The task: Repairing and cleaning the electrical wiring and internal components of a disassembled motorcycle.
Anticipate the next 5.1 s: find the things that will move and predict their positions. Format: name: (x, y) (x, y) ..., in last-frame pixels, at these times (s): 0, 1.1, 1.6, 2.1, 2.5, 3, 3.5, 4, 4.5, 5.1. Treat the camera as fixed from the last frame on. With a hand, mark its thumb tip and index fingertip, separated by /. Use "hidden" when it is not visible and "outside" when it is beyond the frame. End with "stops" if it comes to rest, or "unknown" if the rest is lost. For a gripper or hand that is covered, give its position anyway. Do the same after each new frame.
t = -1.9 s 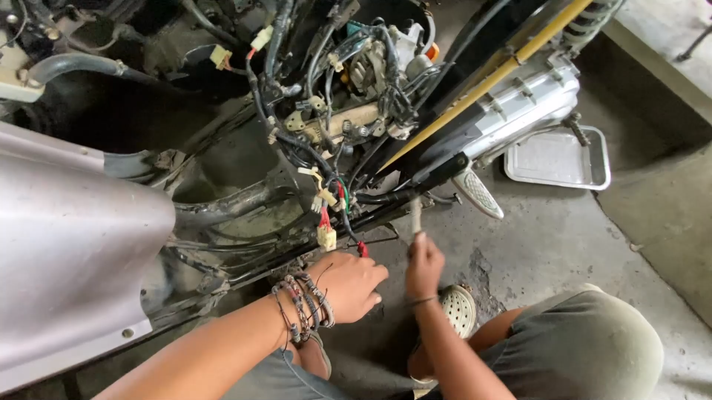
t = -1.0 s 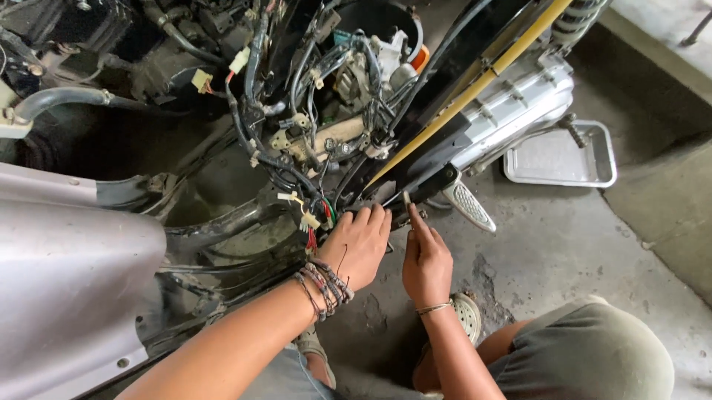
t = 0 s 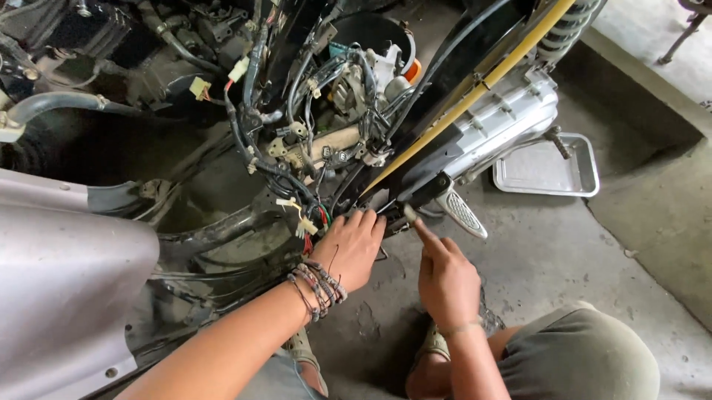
small cleaning brush with pale handle: (411, 214) (406, 226) (427, 223) (405, 219) (425, 207) (431, 211) (409, 222) (407, 234) (384, 262) (436, 233)
left hand: (369, 247)/(384, 216) (382, 257)/(382, 220) (380, 262)/(381, 221) (378, 259)/(381, 222) (377, 258)/(381, 222) (377, 260)/(382, 223) (379, 262)/(382, 223) (380, 257)/(384, 216) (372, 256)/(379, 222) (351, 272)/(357, 247)
right hand: (431, 252)/(418, 220) (411, 255)/(410, 231) (426, 242)/(431, 218) (410, 246)/(407, 223) (427, 240)/(428, 213) (434, 241)/(434, 216) (415, 250)/(413, 226) (406, 255)/(411, 231) (383, 276)/(375, 268) (445, 252)/(444, 241)

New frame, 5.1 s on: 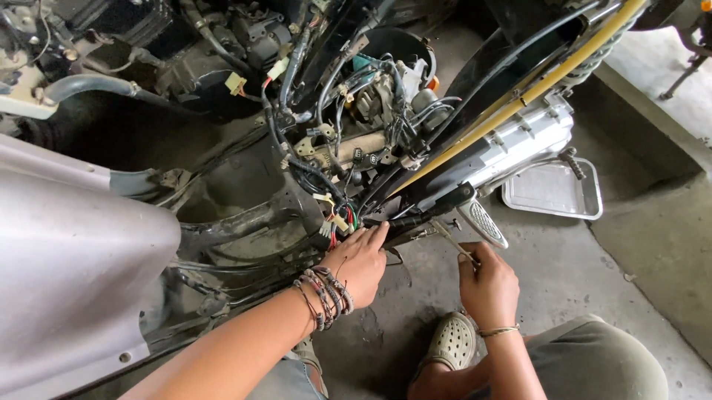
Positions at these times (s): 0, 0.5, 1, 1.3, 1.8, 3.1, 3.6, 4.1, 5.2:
small cleaning brush with pale handle: (454, 242) (417, 214) (422, 206) (455, 198) (428, 204) (473, 196) (519, 182) (504, 171) (494, 188)
left hand: (371, 275)/(377, 251) (376, 269)/(380, 248) (367, 262)/(373, 243) (383, 277)/(384, 246) (374, 275)/(376, 255) (426, 263)/(420, 226) (422, 268)/(421, 229) (418, 267)/(419, 231) (430, 250)/(443, 205)
right hand: (463, 261)/(461, 251) (441, 229)/(432, 226) (451, 209)/(453, 224) (503, 202)/(472, 201) (460, 197)/(460, 206) (508, 199)/(484, 197) (532, 189)/(519, 179) (544, 167)/(519, 171) (519, 191)/(501, 190)

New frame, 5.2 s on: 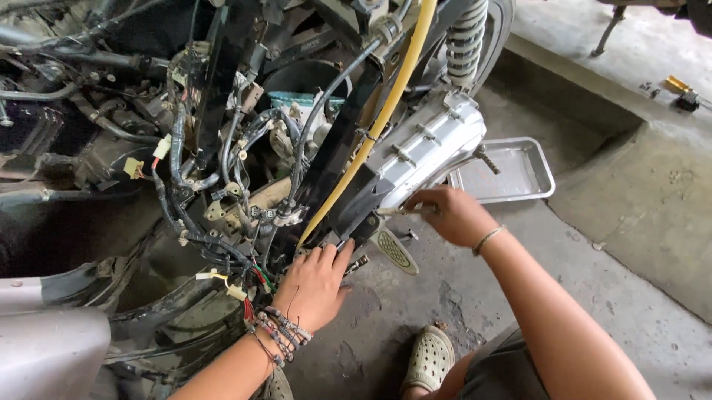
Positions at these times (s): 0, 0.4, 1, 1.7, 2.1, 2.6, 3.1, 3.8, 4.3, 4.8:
small cleaning brush with pale handle: (398, 211) (418, 203) (395, 207) (388, 217) (390, 214) (395, 212) (390, 219) (384, 213) (396, 206) (393, 219)
left hand: (350, 288)/(351, 241) (351, 289)/(353, 241) (351, 287)/(352, 240) (352, 287)/(353, 241) (348, 286)/(350, 240) (345, 291)/(347, 246) (343, 291)/(348, 246) (313, 297)/(313, 273) (347, 276)/(346, 228) (333, 278)/(333, 237)
right hand: (422, 209)/(406, 211) (449, 204)/(429, 205) (421, 217)/(409, 213) (407, 232)/(394, 223) (409, 222)/(395, 217) (417, 230)/(405, 213) (417, 234)/(402, 221) (406, 232)/(392, 216) (419, 222)/(408, 206) (402, 227)/(390, 214)

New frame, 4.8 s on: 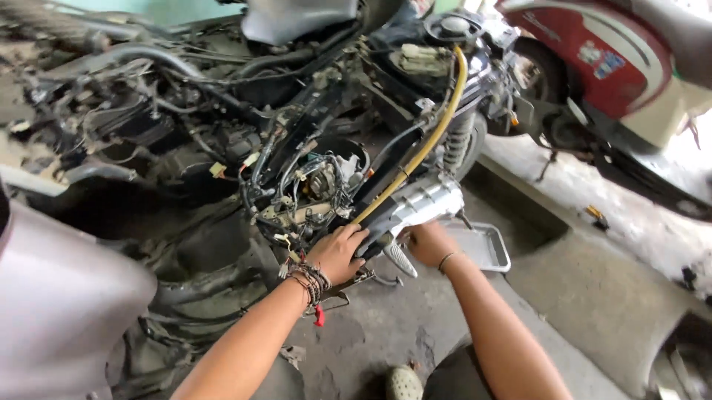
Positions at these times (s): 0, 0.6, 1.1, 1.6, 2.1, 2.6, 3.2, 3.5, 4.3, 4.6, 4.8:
small cleaning brush with pale handle: (403, 236) (402, 237) (384, 246) (382, 227) (336, 239) (343, 257) (324, 251) (322, 258) (345, 277) (348, 280) (346, 310)
dirty grey-brown rag: (291, 356) (291, 356) (291, 356) (291, 356) (291, 356) (291, 356) (291, 356) (291, 356) (291, 356) (291, 356) (276, 352)
left hand: (363, 259)/(366, 233) (365, 251)/(365, 238) (367, 262)/(370, 242) (353, 238)/(356, 228) (292, 215)/(298, 205) (295, 217)/(297, 209) (272, 210)/(275, 202) (282, 217)/(285, 207) (266, 293)/(272, 293) (293, 383)/(280, 384) (287, 386)/(273, 391)
right hand: (409, 240)/(400, 233) (413, 240)/(411, 243) (405, 247)/(394, 247) (403, 229)/(394, 227) (356, 238)/(350, 236) (357, 242)/(350, 248) (344, 254)/(341, 253) (339, 262)/(337, 260) (366, 273)/(359, 269) (364, 278)/(360, 274) (361, 304)/(359, 304)

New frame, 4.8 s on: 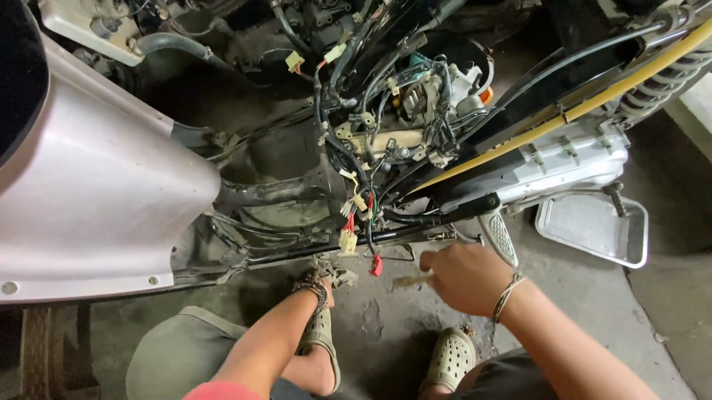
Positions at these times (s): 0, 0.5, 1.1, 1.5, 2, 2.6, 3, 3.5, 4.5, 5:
small cleaning brush with pale handle: (412, 280) (429, 257) (469, 217) (474, 204) (488, 187) (495, 181) (473, 205) (492, 140) (378, 217) (563, 170)
dirty grey-brown rag: (332, 273) (335, 275) (447, 313) (461, 242) (462, 192) (476, 195) (473, 213) (488, 146) (400, 195) (528, 164)
left hand: (337, 301)/(324, 300) (349, 289)/(342, 275) (418, 291)/(439, 272) (430, 243)/(458, 208) (380, 199)/(403, 180) (372, 198)/(391, 189) (395, 198)/(415, 195) (383, 170)/(403, 167) (366, 160)/(380, 161) (388, 168)/(400, 170)
right hand: (432, 282)/(430, 277) (451, 262)/(451, 255) (473, 244)/(479, 236) (459, 228)/(459, 235) (458, 216)/(459, 211) (513, 217)/(512, 191) (495, 221)/(498, 213) (484, 156)/(503, 156) (390, 204)/(402, 208) (541, 180)/(535, 182)

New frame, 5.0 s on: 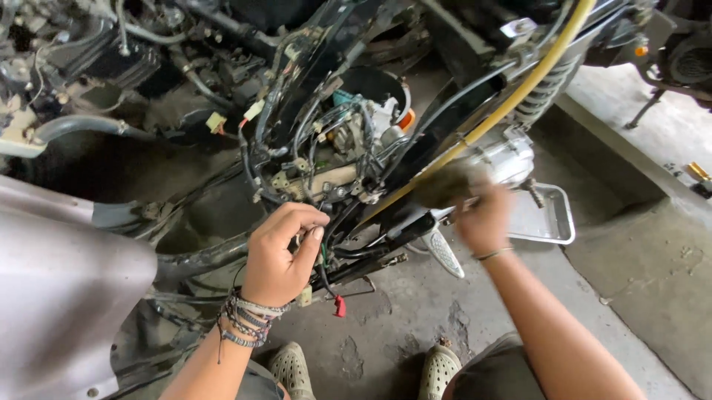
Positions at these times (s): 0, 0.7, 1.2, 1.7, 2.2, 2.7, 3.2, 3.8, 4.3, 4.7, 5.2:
small cleaning brush with pale handle: (478, 183) (474, 148) (493, 117) (572, 126) (520, 131) (542, 103) (550, 157) (427, 213) (434, 233) (472, 175) (361, 228)
dirty grey-brown rag: (447, 186) (460, 124) (469, 132) (521, 119) (480, 157) (507, 118) (508, 142) (402, 238) (410, 269) (429, 205) (374, 229)
left hand: (315, 223)/(328, 221) (335, 238)/(342, 229) (368, 227)/(381, 223) (416, 226)/(424, 220) (421, 228)/(425, 218) (415, 233)/(418, 225) (389, 239)/(395, 229) (392, 238)/(393, 200) (372, 264)/(373, 259) (308, 203)/(314, 190) (308, 194)/(311, 186)
right hand: (463, 195)/(459, 198) (458, 136)/(476, 126) (469, 147)/(477, 135) (527, 126)/(534, 116) (495, 151)/(496, 133) (514, 121)/(534, 89) (540, 144)/(539, 119) (407, 222)/(397, 222) (421, 255)/(454, 253) (442, 183)/(441, 178) (355, 269)/(349, 262)

